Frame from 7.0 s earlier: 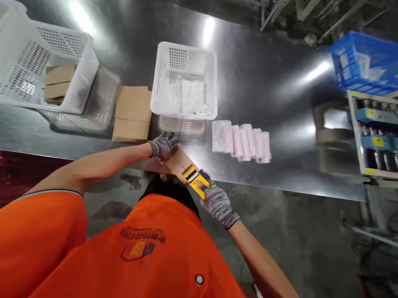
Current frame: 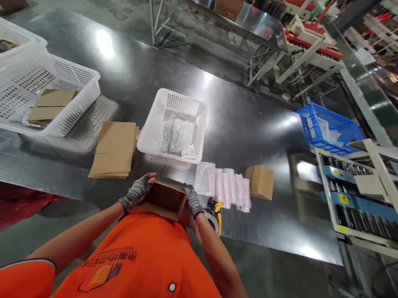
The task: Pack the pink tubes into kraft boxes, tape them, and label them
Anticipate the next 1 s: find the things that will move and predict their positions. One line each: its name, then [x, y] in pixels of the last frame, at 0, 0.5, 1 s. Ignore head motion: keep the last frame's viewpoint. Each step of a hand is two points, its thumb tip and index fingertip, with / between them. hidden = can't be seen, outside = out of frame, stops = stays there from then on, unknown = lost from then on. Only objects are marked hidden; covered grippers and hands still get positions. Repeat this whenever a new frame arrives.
bubble-wrapped pink tube: [205, 179] [209, 175] [212, 172]

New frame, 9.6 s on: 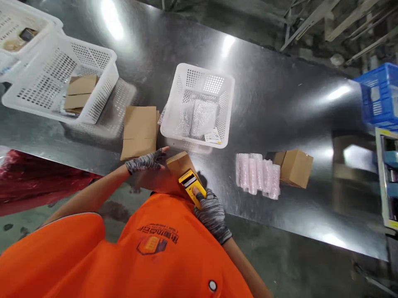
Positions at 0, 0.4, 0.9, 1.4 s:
yellow tape dispenser: [193, 187] [192, 184] [196, 203] [196, 211]
kraft cardboard box: [180, 167] [186, 169] [186, 175] [185, 178]
left hand: [172, 171]/[176, 150] [174, 171]/[193, 156] [175, 176]/[192, 160] [180, 174]/[190, 160]
right hand: [196, 207]/[193, 188] [195, 204]/[193, 186] [198, 226]/[198, 207] [195, 232]/[196, 214]

